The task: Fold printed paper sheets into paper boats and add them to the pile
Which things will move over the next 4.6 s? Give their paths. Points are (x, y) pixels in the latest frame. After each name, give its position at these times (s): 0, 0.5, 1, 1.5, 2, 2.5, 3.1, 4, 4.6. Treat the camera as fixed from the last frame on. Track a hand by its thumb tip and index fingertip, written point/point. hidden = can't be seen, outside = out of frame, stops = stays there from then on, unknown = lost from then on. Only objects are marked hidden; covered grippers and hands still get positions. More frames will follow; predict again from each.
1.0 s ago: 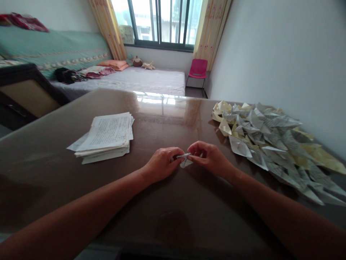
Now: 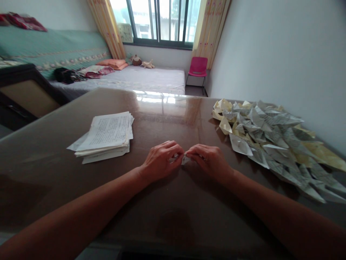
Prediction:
white printed paper boat: (184, 158) (186, 150) (187, 142) (186, 143) (187, 154) (186, 152) (183, 145) (188, 142) (331, 107)
left hand: (183, 156)/(183, 157) (174, 145)/(175, 147) (174, 145)/(175, 139) (179, 147)/(175, 150) (185, 158)/(179, 158) (182, 153)/(177, 154) (175, 148)/(174, 148) (175, 146)/(181, 138) (170, 144)/(173, 142)
right hand: (190, 156)/(187, 158) (195, 144)/(194, 146) (200, 138)/(201, 140) (200, 139)/(200, 142) (187, 164)/(184, 148) (192, 157)/(190, 160) (193, 150)/(190, 144) (198, 144)/(194, 143) (344, 108)/(332, 110)

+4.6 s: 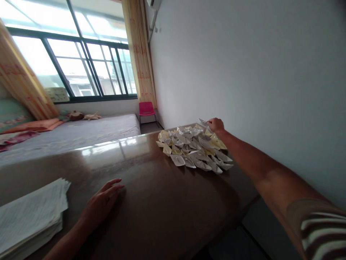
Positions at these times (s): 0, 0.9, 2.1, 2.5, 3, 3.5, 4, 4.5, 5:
left hand: (119, 193)/(124, 189) (119, 194)/(127, 190) (39, 241)/(34, 236) (33, 242)/(28, 240) (26, 253)/(33, 246) (33, 235)/(34, 234) (31, 234)/(33, 234) (32, 233)/(34, 234) (33, 231)/(32, 235)
right hand: (207, 123)/(206, 124) (164, 131)/(166, 132) (111, 224)/(125, 220) (85, 233)/(103, 228) (50, 217)/(60, 222) (42, 246)/(28, 237) (40, 228)/(46, 230) (49, 236)/(34, 238) (53, 230)/(36, 237)

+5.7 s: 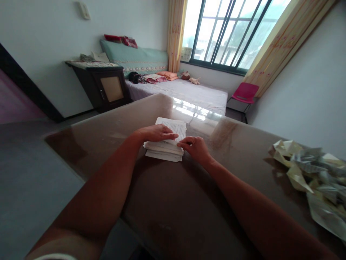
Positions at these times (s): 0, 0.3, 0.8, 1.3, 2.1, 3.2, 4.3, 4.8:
white printed paper sheet: (169, 133) (171, 133) (171, 133) (171, 134) (182, 127) (230, 170) (224, 169) (225, 169)
left hand: (174, 138)/(172, 142) (175, 140)/(171, 144) (171, 141)/(170, 143) (171, 141)/(171, 144) (171, 129)/(170, 128) unknown
right hand: (178, 144)/(179, 145) (182, 136)/(183, 146) (182, 142)/(180, 145) (182, 140)/(181, 146) (199, 129)/(200, 129) (254, 179)/(250, 185) (243, 170)/(238, 168) (244, 171)/(238, 168)

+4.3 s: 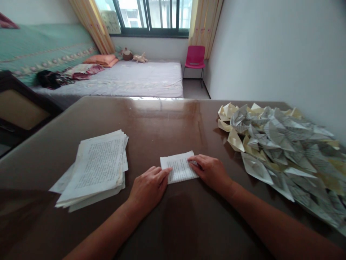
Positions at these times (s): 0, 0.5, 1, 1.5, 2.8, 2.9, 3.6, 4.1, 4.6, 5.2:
left hand: (167, 175)/(171, 170) (170, 179)/(177, 171) (185, 194)/(189, 179) (171, 192)/(173, 183) (169, 186)/(177, 184) (167, 186)/(175, 185) (165, 186)/(171, 182) (182, 201)/(183, 175) (180, 202)/(184, 178) (181, 202)/(183, 180)
right hand: (192, 164)/(189, 161) (192, 165)/(189, 162) (193, 172)/(191, 170) (202, 185)/(200, 184) (193, 178)/(192, 181) (191, 172)/(192, 175) (187, 163)/(194, 166) (187, 163)/(195, 166) (190, 160)/(193, 157) (189, 200)/(186, 173)

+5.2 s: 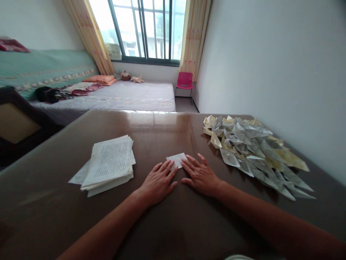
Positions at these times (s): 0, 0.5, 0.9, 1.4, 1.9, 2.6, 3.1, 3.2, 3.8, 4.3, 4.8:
white printed paper sheet: (177, 160) (178, 162) (179, 161) (181, 151) (181, 151) (176, 151) stops
left hand: (177, 183)/(179, 168) (172, 171)/(170, 171) (174, 169)/(175, 161) (175, 151)/(177, 148) (174, 157)/(176, 156) (171, 162)/(175, 161) (171, 162)/(174, 161) (171, 162)/(173, 161) (174, 164)/(177, 160) (176, 165)/(181, 159) (176, 166)/(181, 160)
right hand: (183, 181)/(180, 163) (188, 175)/(186, 161) (188, 175)/(186, 161) (186, 146)/(187, 136) (184, 146)/(183, 139) (183, 158)/(186, 161) (183, 155)/(189, 158) (183, 155)/(189, 158) (183, 155)/(189, 158) (186, 160)/(182, 158) (189, 159)/(187, 160)

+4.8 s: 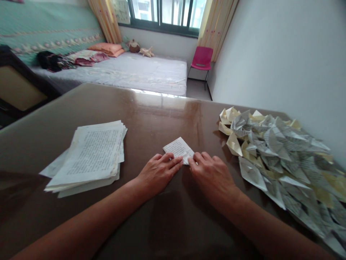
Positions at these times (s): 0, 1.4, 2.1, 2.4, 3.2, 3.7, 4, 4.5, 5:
white printed paper sheet: (180, 151) (182, 155) (182, 155) (182, 155) (181, 154) (183, 155) (183, 153) (177, 167) (182, 158)
left hand: (176, 172)/(183, 164) (176, 163)/(174, 163) (178, 158)/(173, 159) (177, 158)/(173, 157) (183, 184)/(186, 161) (176, 168)/(182, 160) (180, 168)/(183, 160) (177, 161)/(182, 152) (168, 152)/(168, 154)
right hand: (195, 168)/(192, 168) (186, 163)/(183, 162) (185, 165)/(183, 161) (185, 165)/(180, 160) (191, 179)/(186, 172) (194, 171)/(193, 171) (188, 154)/(186, 140) (183, 160)/(178, 143) (192, 147)/(185, 145)

